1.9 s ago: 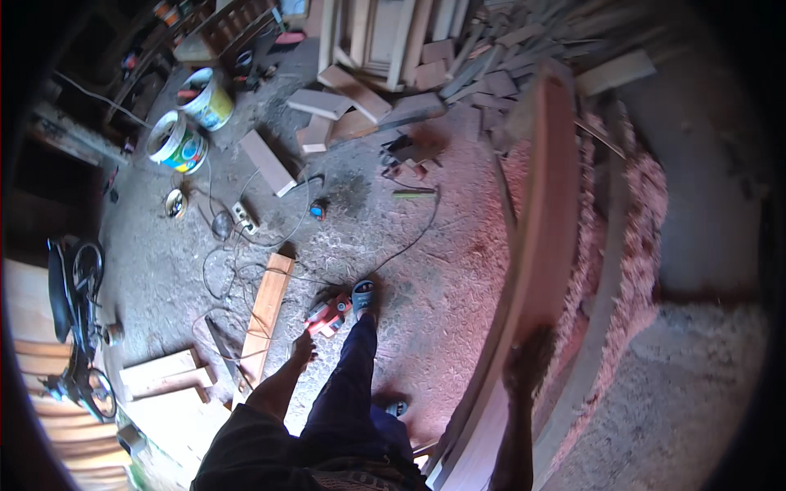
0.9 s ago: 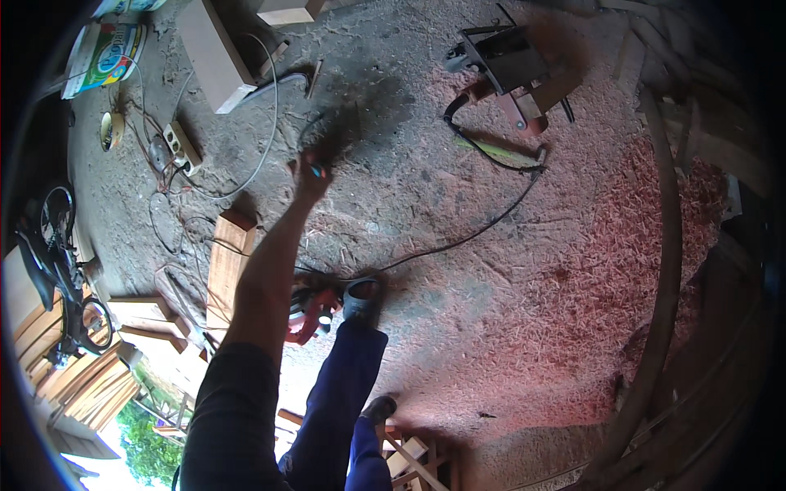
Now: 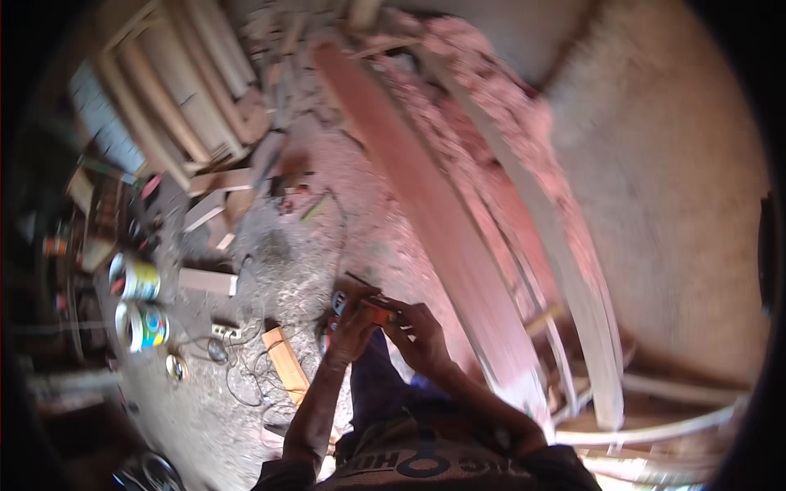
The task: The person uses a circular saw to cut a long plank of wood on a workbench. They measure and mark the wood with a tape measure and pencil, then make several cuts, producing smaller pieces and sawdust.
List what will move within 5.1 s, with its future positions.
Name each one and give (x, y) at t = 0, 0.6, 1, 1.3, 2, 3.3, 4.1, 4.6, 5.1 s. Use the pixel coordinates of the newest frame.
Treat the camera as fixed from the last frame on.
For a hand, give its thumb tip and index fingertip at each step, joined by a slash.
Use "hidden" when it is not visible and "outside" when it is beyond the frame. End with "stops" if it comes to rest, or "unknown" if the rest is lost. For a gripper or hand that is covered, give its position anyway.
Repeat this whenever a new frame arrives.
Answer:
orange and black tape measure: (379, 312) (501, 407) (488, 398) (479, 409) (476, 405) (334, 347) (291, 247) (278, 241) (278, 241)
left hand: (367, 310)/(373, 292) (494, 408)/(487, 388) (488, 388)/(479, 383) (481, 392)/(480, 392) (490, 389)/(482, 384) (374, 351)/(335, 330) (387, 406)/(399, 419) (378, 398)/(394, 409) (367, 394)/(380, 400)
right hand: (387, 324)/(391, 300) (500, 396)/(496, 391) (528, 351)/(522, 353) (526, 354)/(522, 353) (531, 355)/(526, 352) (349, 347)/(346, 337) (292, 248)/(294, 239) (293, 241)/(294, 236) (314, 217)/(314, 214)

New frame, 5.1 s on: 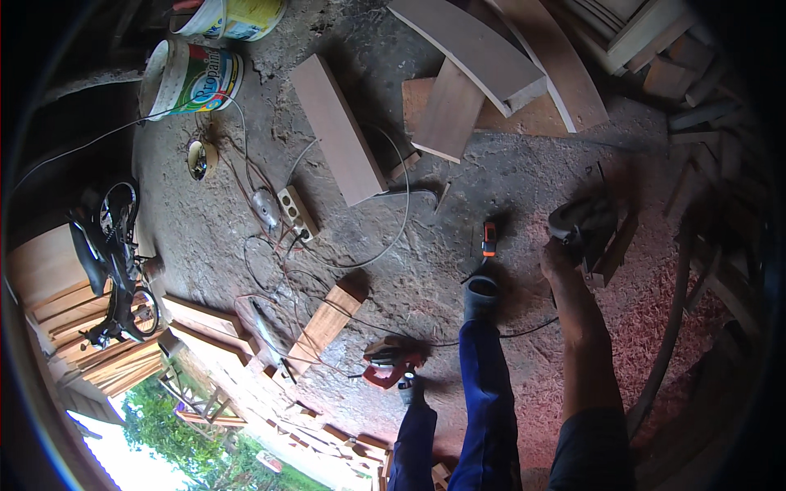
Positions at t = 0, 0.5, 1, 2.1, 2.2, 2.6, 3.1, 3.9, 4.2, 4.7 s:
circular saw: (587, 233) (600, 386) outside outside outside outside outside stops
black saw power cord: (526, 333) (507, 380) hidden outside outside hidden hidden outside outside outside
left hand: (365, 490)/(367, 487) (366, 457)/(368, 445) outside outside outside outside outside stops
right hand: (546, 261)/(550, 251) (570, 384)/(592, 353) outside outside outside outside outside outside outside outside

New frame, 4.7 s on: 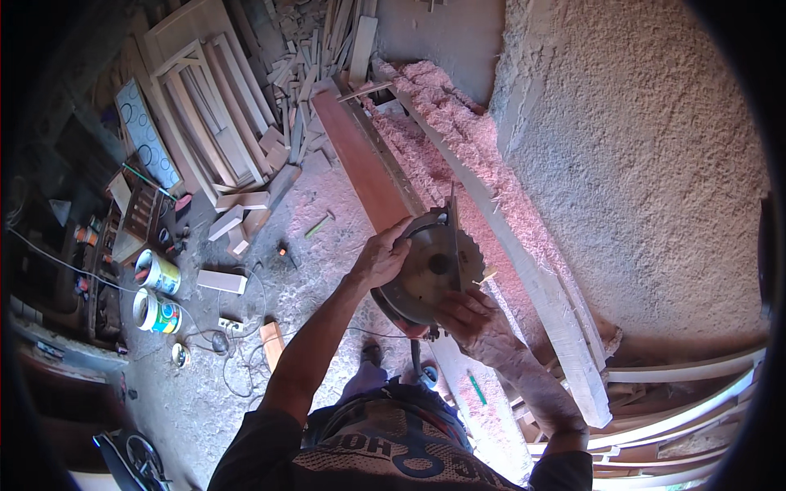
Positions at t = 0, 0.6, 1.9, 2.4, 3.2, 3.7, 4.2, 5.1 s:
circular saw: (427, 273) (430, 273) (426, 273) (427, 270) (430, 273) (431, 271) (432, 272) (488, 280)
left hand: (406, 242)/(410, 218) (406, 241)/(410, 219) (402, 241)/(404, 219) (400, 240)/(402, 219) (409, 241)/(409, 220) (411, 242)/(410, 221) (411, 241)/(410, 219) (502, 246)/(499, 242)
right hand: (453, 328)/(440, 315) (458, 332)/(442, 318) (457, 340)/(444, 319) (439, 341)/(441, 331) (424, 339)/(436, 338) (446, 334)/(424, 343) (451, 334)/(426, 340) (438, 323)/(455, 277)

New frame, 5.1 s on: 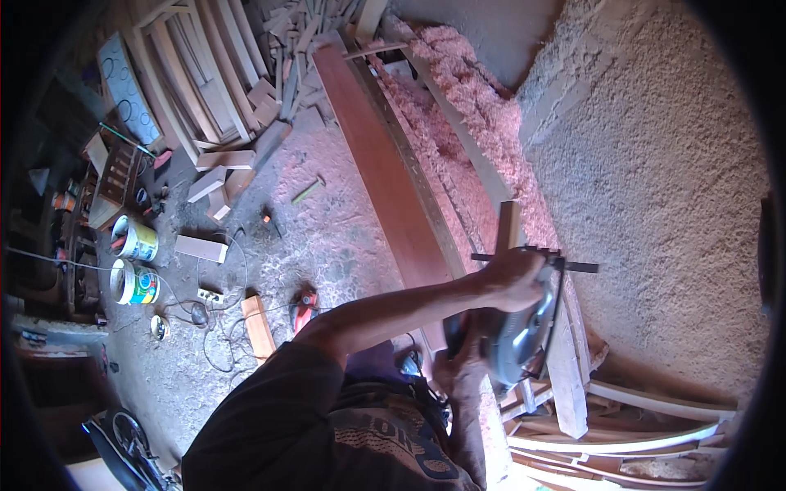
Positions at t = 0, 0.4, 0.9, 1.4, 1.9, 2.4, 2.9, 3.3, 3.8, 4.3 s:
circular saw: (513, 319) (519, 368) (504, 395) (466, 380) (468, 379) (467, 379) (466, 374) (465, 368) (466, 360) (463, 352)
black saw power cord: (379, 342) (374, 334) (373, 380) (352, 374) (355, 369) (355, 372) (349, 368) (341, 368) (373, 378) (344, 358)
left hand: (535, 285)/(531, 277) (436, 223)/(428, 208) (400, 336)/(405, 319) (397, 333)/(422, 298) (400, 326)/(420, 297) (399, 325)/(421, 297) (400, 320)/(422, 296) (403, 306)/(423, 284) (409, 291)/(416, 276) (400, 292)/(417, 268)
right hand: (453, 353)/(479, 311) (526, 402)/(541, 384) (506, 433)/(519, 409) (471, 415)/(480, 384) (466, 410)/(478, 392) (463, 409)/(473, 392) (467, 405)/(477, 389) (474, 397)/(480, 384) (477, 392)/(484, 378) (473, 385)/(480, 372)

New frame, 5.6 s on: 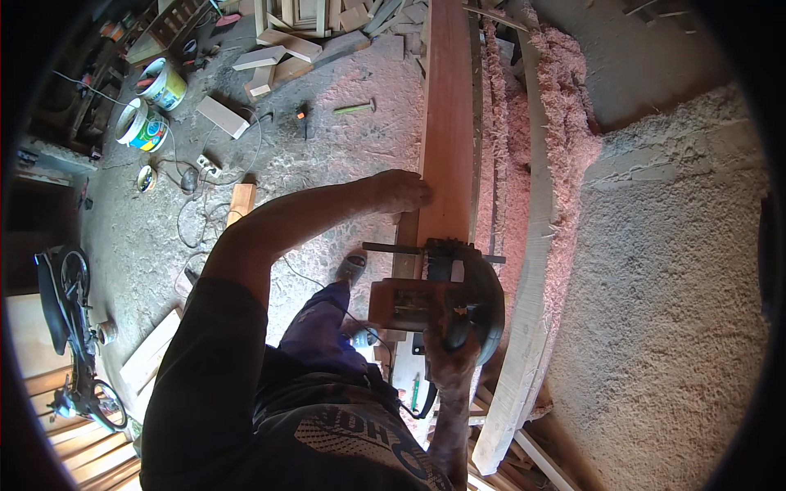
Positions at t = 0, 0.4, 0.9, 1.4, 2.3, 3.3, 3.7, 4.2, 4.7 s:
circular saw: (442, 301) (443, 295) (444, 293) (445, 270) (445, 229) (453, 192) (450, 184) (448, 189) (446, 177)
black saw power cord: (307, 279) (308, 276) (311, 276) (323, 281) (375, 302) (370, 295) (363, 297) (362, 292) (370, 287)
left hand: (402, 213)/(427, 198) (399, 213)/(429, 198) (402, 208)/(431, 199) (400, 186)/(423, 174) (400, 221)/(388, 214) (423, 183)/(390, 188) (419, 175)/(394, 178) (396, 164)/(389, 173) (387, 165)/(387, 155)
right hand: (428, 332)/(441, 324) (429, 323)/(441, 318) (430, 319)/(443, 313) (434, 293)/(443, 287) (439, 238)/(445, 235) (448, 198)/(452, 193) (446, 188)/(451, 187) (424, 182)/(437, 178) (412, 175)/(429, 148)

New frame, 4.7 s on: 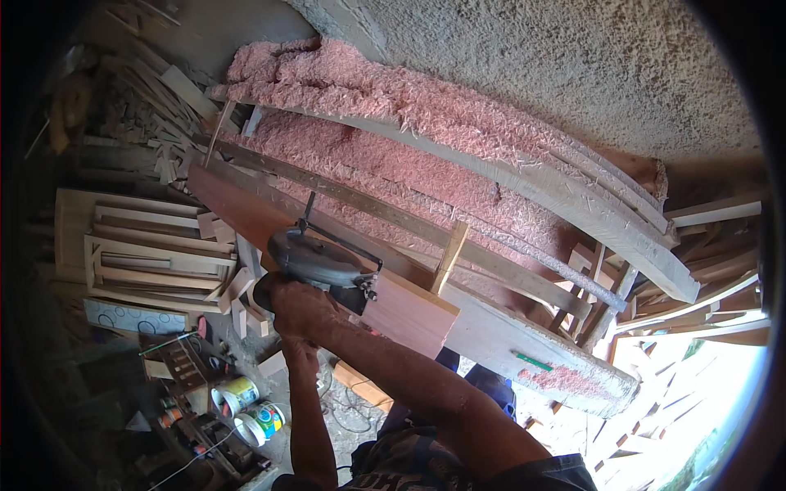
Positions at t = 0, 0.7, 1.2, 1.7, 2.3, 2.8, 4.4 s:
circular saw: (313, 264) (314, 267) (312, 271) (315, 263) (313, 265) (305, 282) (292, 279)
black saw power cord: (368, 382) (355, 378) (363, 360) (366, 357) (368, 359) (404, 352) (401, 335)
left hand: (286, 322)/(292, 305) (293, 311)/(307, 306) (300, 297)/(319, 298) (306, 293)/(321, 298) (298, 298)/(321, 298) (395, 378)/(409, 384) (315, 355)/(321, 357)
right hand: (288, 316)/(275, 289) (286, 312)/(280, 280) (306, 290)/(308, 267) (310, 280)/(315, 262) (307, 275)/(311, 257) (292, 278)/(292, 265) (296, 287)/(300, 268)

